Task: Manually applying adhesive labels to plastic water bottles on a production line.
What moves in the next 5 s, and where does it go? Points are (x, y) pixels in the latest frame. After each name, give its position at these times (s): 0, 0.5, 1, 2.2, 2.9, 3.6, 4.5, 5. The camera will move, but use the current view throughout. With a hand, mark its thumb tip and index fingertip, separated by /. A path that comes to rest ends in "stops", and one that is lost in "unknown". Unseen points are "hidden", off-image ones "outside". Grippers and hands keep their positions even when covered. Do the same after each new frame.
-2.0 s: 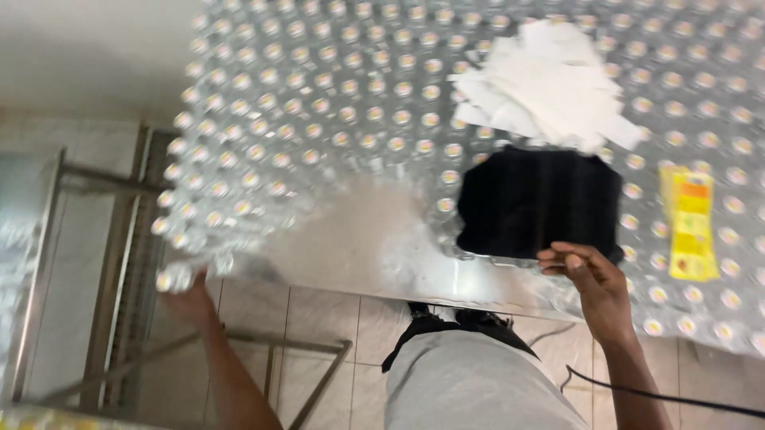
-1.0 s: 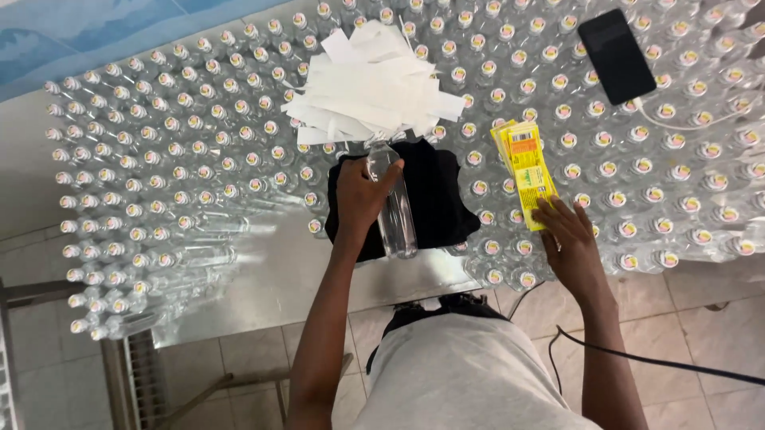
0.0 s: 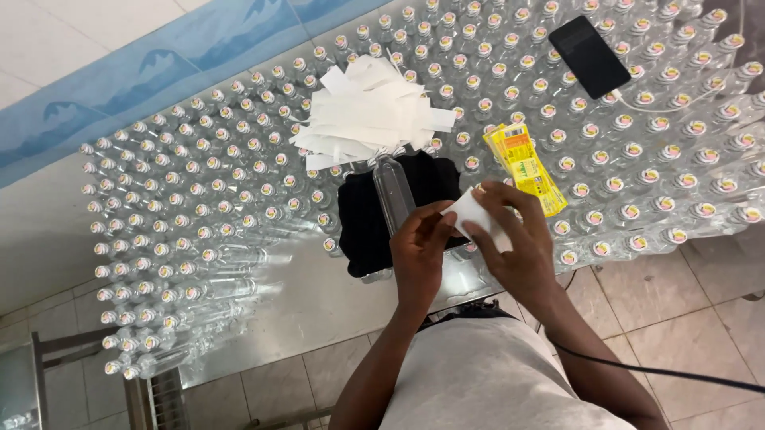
yellow adhesive label: (478, 217) (460, 233) (479, 248) (469, 235) (429, 224) (464, 229) (471, 204) (464, 223)
white label backing strip: (478, 217) (462, 233) (481, 248) (470, 235) (430, 224) (464, 230) (425, 199) (459, 223)
left hand: (453, 215)/(451, 201) (445, 226)/(441, 217) (454, 228)/(442, 201) (459, 227)/(456, 219) (413, 206)/(397, 185) (476, 237)/(471, 216) (390, 199)/(418, 189) (473, 218)/(479, 192)
right hand: (467, 219)/(475, 190) (444, 235)/(446, 214) (477, 209)/(478, 189) (462, 228)/(459, 216) (512, 218)/(508, 210) (481, 224)/(479, 223) (511, 210)/(505, 202) (487, 229)/(471, 213)

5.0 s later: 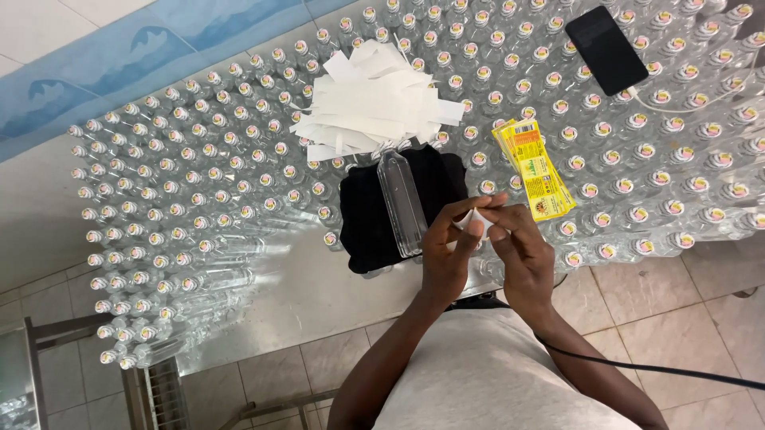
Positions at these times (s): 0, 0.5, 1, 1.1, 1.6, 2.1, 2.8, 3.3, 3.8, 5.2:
yellow adhesive label: (476, 225) (469, 236) (469, 241) (469, 241) (477, 228) (613, 188) (531, 199) (423, 218) (433, 250) (416, 231)
white label backing strip: (470, 223) hidden hidden hidden (452, 221) (381, 131) hidden hidden hidden hidden
left hand: (487, 220)/(493, 192) (465, 211)/(484, 204) (461, 212)/(483, 206) (458, 209)/(484, 206) (427, 193)/(453, 197) (324, 113)/(335, 114) (423, 201)/(426, 185) (410, 222)/(402, 206) (417, 268)/(396, 220) (406, 240)/(392, 235)
right hand: (497, 230)/(482, 213) (484, 237)/(467, 220) (480, 237)/(463, 219) (480, 236)/(462, 218) (495, 228)/(483, 212) (674, 217)/(689, 205) (572, 209)/(574, 187) (464, 242)/(460, 206) (436, 248)/(444, 248) (424, 237)/(436, 223)

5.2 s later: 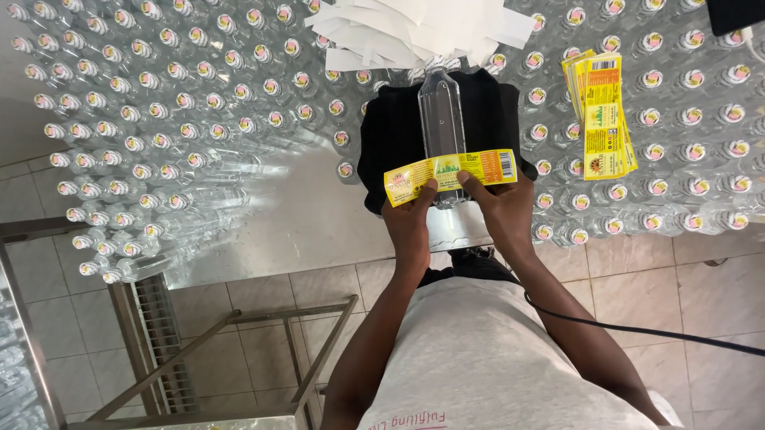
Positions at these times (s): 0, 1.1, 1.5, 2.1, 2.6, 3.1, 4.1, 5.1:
clear plastic water bottle: (443, 134) (458, 122) (373, 180) (343, 216) (353, 213) (376, 196) (267, 404) hidden
yellow adhesive label: (449, 173) (469, 171) (433, 175) (404, 222) (382, 251) (322, 193) (291, 365) hidden
left hand: (439, 183)/(419, 174) (428, 185)/(397, 157) (371, 147)/(335, 127) (375, 189)/(335, 169) (400, 214)/(344, 148) (362, 231)/(318, 210) (298, 358)/(285, 366) outside
right hand: (460, 181)/(474, 166) (474, 190)/(495, 142) (440, 203)/(481, 135) (387, 237)/(394, 166) (385, 238)/(391, 155) (365, 195)/(402, 145) (261, 390)/(212, 365) (320, 288)/(293, 258)

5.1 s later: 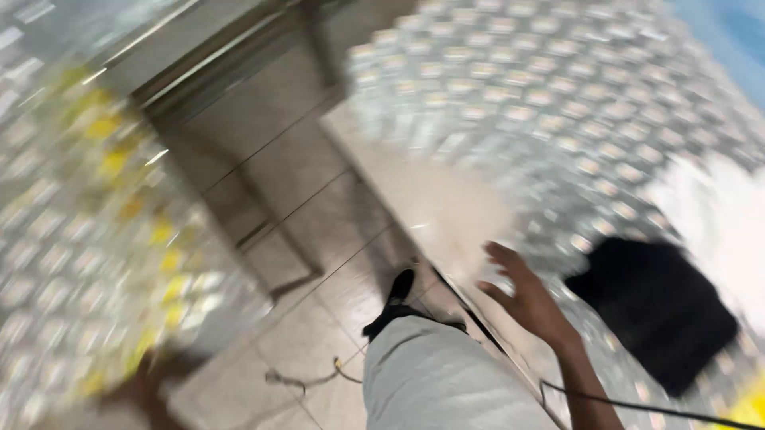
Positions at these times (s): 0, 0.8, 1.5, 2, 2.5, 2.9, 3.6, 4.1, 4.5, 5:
clear plastic water bottle: hidden hidden (539, 247) (675, 312) (669, 311) (732, 334) stops
yellow adhesive label: hidden outside outside outside (749, 427) outside outside outside outside outside
white label backing strip: hidden hidden hidden hidden hidden outside outside (743, 369) outside outside
left hand: (172, 316)/(114, 347) (460, 138)/(442, 103) (546, 252)/(537, 203) (724, 296)/(693, 258) (729, 297)/(690, 257) outside (764, 415)/(763, 407) (747, 344)/(740, 334) outside outside
right hand: (483, 286)/(489, 247) (640, 427)/(642, 415) outside outside outside outside (760, 426)/outside outside outside outside

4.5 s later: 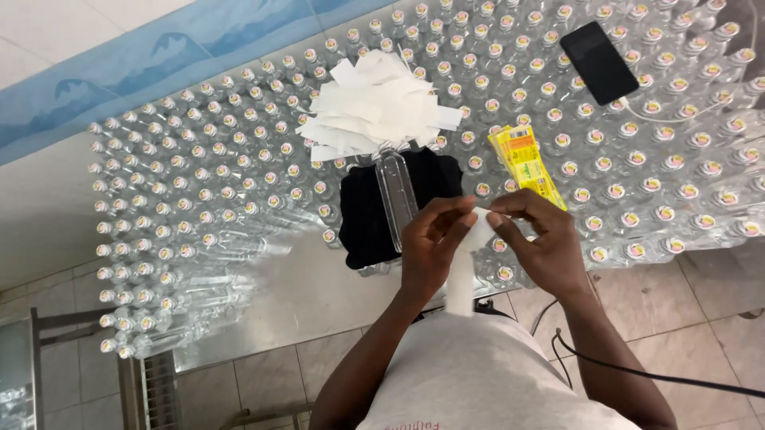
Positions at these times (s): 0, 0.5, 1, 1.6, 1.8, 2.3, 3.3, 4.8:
clear plastic water bottle: (397, 196) (397, 196) (397, 196) (397, 196) (397, 196) (397, 196) (397, 196) (351, 231)
yellow adhesive label: (469, 251) (501, 208) (519, 164) (484, 203) (447, 209) (403, 224) (412, 221) (391, 246)
white label backing strip: (466, 257) (490, 215) (404, 130) hidden hidden hidden hidden hidden
left hand: (475, 213)/(469, 194) (511, 232)/(500, 190) (366, 103)/(376, 106) (469, 231)/(456, 201) (431, 241)/(406, 213) (382, 235)/(366, 223) (392, 230)/(381, 239) (373, 222)/(334, 205)
right hand: (489, 216)/(491, 204) (506, 209)/(504, 206) (577, 184)/(574, 176) (515, 211)/(509, 203) (429, 249)/(422, 225) (426, 248)/(439, 219) (426, 220)/(436, 209) (379, 262)/(383, 208)

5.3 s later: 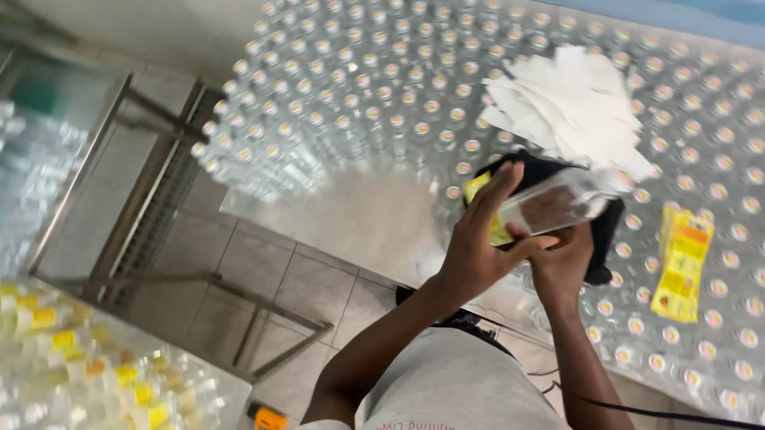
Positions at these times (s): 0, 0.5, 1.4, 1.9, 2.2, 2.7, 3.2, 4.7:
clear plastic water bottle: (552, 203) (382, 230) hidden hidden hidden hidden hidden hidden
clear plastic water bottle: hidden hidden hidden hidden (236, 194) (412, 220) (545, 223) (589, 214)
yellow adhesive label: (486, 209) (355, 267) hidden hidden hidden hidden hidden hidden
yellow adhesive label: hidden hidden hidden hidden (694, 280) (694, 280) (703, 282) (606, 278)
left hand: (544, 244)/(516, 175) (380, 270)/(347, 241) (173, 429)/outside (253, 224)/(207, 242) (245, 181)/(205, 197) (428, 228)/(413, 207) (574, 218)/(539, 188) (547, 256)/(537, 239)
right hand: (518, 231)/(545, 205) (361, 274)/(371, 243) (399, 287)/(392, 258) (483, 272)/(481, 253) (563, 292)/(572, 275) (657, 338)/(674, 302) (677, 338)/(679, 324) (624, 285)/(621, 286)

